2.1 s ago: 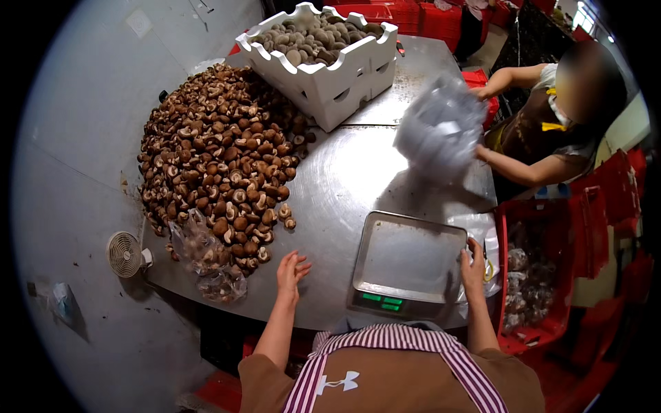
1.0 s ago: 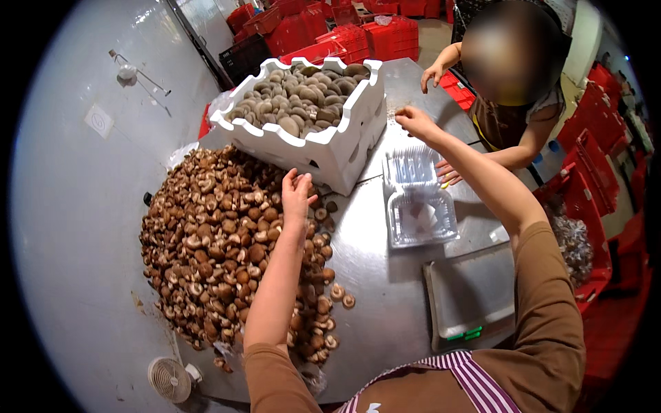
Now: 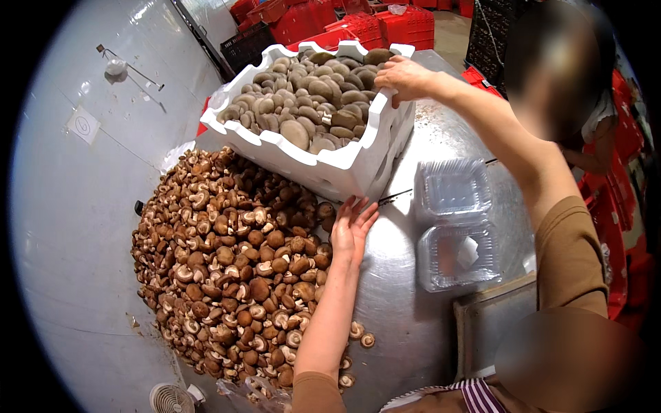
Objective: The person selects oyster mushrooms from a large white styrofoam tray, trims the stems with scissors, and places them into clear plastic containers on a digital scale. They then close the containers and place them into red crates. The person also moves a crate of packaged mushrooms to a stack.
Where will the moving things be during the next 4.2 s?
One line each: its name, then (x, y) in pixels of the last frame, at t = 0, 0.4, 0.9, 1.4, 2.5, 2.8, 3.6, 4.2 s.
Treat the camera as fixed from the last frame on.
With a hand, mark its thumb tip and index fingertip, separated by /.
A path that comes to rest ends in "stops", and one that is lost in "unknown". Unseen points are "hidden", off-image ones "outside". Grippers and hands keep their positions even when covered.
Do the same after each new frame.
white styrofoam tray of oyster mushrooms: (305, 105) (306, 123) (289, 169) (331, 263) (337, 316) (334, 312) (329, 330) (320, 330)
left hand: (349, 206)/(356, 198) (323, 176)/(337, 161) (289, 205)/(302, 191) (318, 328)/(330, 317) (333, 394)/(343, 388) (329, 400)/(340, 395) outside outside
right hand: (397, 106)/(384, 89) (369, 118)/(362, 100) (306, 254)/(298, 229) outside/(371, 412) outside outside outside (493, 387)/(491, 383)

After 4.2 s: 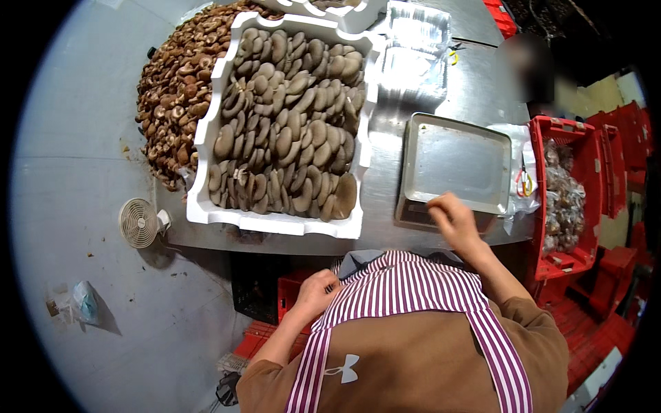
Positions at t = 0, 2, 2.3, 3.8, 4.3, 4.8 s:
right hand: (435, 211)/(433, 205) (442, 128)/(437, 105) (377, 137)/(369, 122) (432, 48)/(438, 51) (435, 44)/(438, 44) (441, 34)/(452, 21)

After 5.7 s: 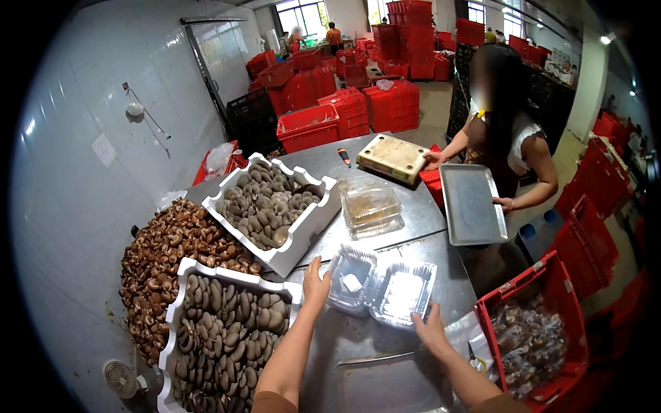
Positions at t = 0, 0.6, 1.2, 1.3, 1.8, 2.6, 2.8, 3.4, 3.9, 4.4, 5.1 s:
stack of clear plastic clamshell containers: (379, 287) (332, 265) (339, 270) (339, 270) (339, 270) (339, 270) (339, 270) (339, 270) (339, 270) (339, 270) hidden
single clear plastic clamshell container: hidden hidden (333, 254) (339, 251) (307, 244) (392, 379) (387, 377) (387, 377) (387, 377) hidden hidden
left hand: (328, 273)/(320, 258) (351, 310)/(348, 301) (350, 294)/(347, 295) (353, 289)/(352, 290) (302, 296)/(307, 294) outside outside outside (474, 396)/(475, 394) (475, 306)/(472, 286) (502, 276)/(491, 271)
right hand: (413, 315)/(431, 302) (362, 326)/(362, 312) (432, 368)/(427, 358) (432, 368)/(428, 357) (416, 380)/(414, 370) outside/(448, 405) outside (527, 394)/(523, 391) (556, 401)/(561, 397) (529, 393)/(524, 395) (536, 398)/(531, 399)

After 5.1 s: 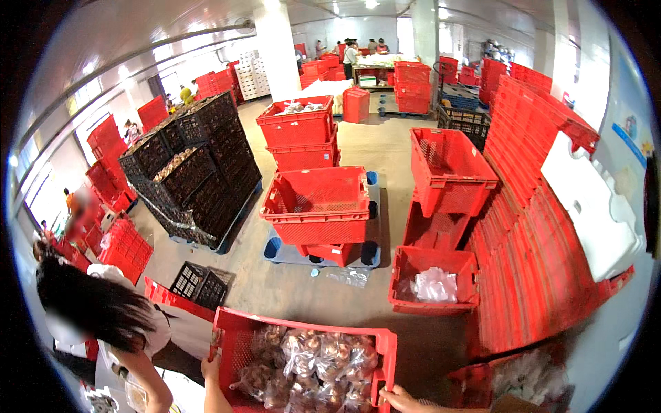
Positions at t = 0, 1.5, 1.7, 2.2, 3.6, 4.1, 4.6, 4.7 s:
red crate of bagged mushrooms: (305, 367) (361, 287) (342, 285) (306, 255) (307, 157) (304, 164) stops
empty red plastic crate: (451, 169) (451, 169) (451, 169) (451, 169) (451, 169) (438, 171) (427, 174) (424, 174)
left hand: (219, 355)/(213, 357) (273, 370)/(279, 375) (263, 376)/(270, 380) (234, 349)/(239, 353) (291, 203)/(290, 206) (300, 228)/(299, 230) (317, 296)/(319, 299) (320, 306)/(322, 308)
right hand: (380, 393)/(378, 396) (397, 249)/(396, 252) (376, 243)/(378, 248) (335, 217)/(337, 218) (320, 123)/(319, 119) (417, 177)/(427, 168) (373, 214)/(372, 216) (367, 220)/(364, 223)

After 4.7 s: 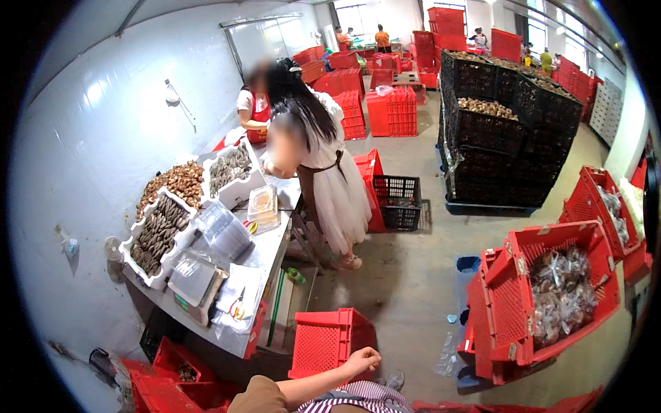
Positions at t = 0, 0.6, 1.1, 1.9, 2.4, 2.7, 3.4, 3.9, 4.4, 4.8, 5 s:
empty red plastic crate: outside outside outside (340, 396) (314, 327) (308, 324) (304, 307) (294, 308) stops
left hand: (380, 357)/(379, 358) (350, 367)/(350, 368) (295, 377)/(295, 378) (272, 391)/(273, 392) (255, 388)/(258, 389) (251, 387)/(254, 388) (249, 381)/(251, 381) (183, 312)/(184, 312) (182, 276)/(187, 277) (186, 279)/(194, 283) (200, 288)/(207, 292)
right hand: (489, 388)/(489, 384) (435, 412)/(437, 407) outside outside (274, 372)/(286, 366) (256, 360)/(270, 355) (249, 346)/(265, 336) (257, 338)/(262, 330) (222, 300)/(235, 299) (225, 299)/(240, 301) (229, 305)/(241, 308)

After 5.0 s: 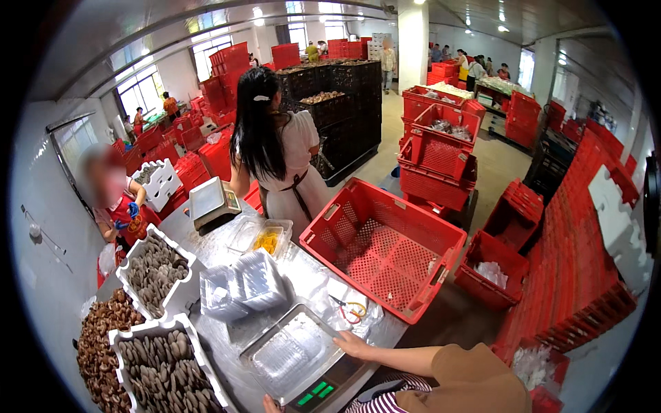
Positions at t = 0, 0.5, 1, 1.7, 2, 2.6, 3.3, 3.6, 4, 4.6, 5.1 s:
single clear plastic clamshell container: (291, 349) (291, 349) (293, 350) (301, 360) (306, 360) (302, 351) (305, 348) (307, 347) (306, 351) (289, 366) (266, 374)
left hand: (268, 397)/(274, 395) (240, 371)/(240, 370) (258, 374)/(251, 369) (276, 397)/(265, 384) (287, 392)/(277, 378) (286, 389)/(278, 378) (280, 388)/(269, 379) (279, 386)/(268, 379) (287, 381)/(275, 376) outside outside
right hand: (332, 339)/(336, 334) (338, 341)/(339, 333) (351, 340)/(350, 336) (333, 337)/(326, 337) (334, 329)/(327, 330) (334, 334)/(332, 332) (341, 333)/(338, 331) (347, 329)/(342, 327) (370, 314)/(365, 315) (307, 342)/(301, 341) (249, 381)/(245, 382)

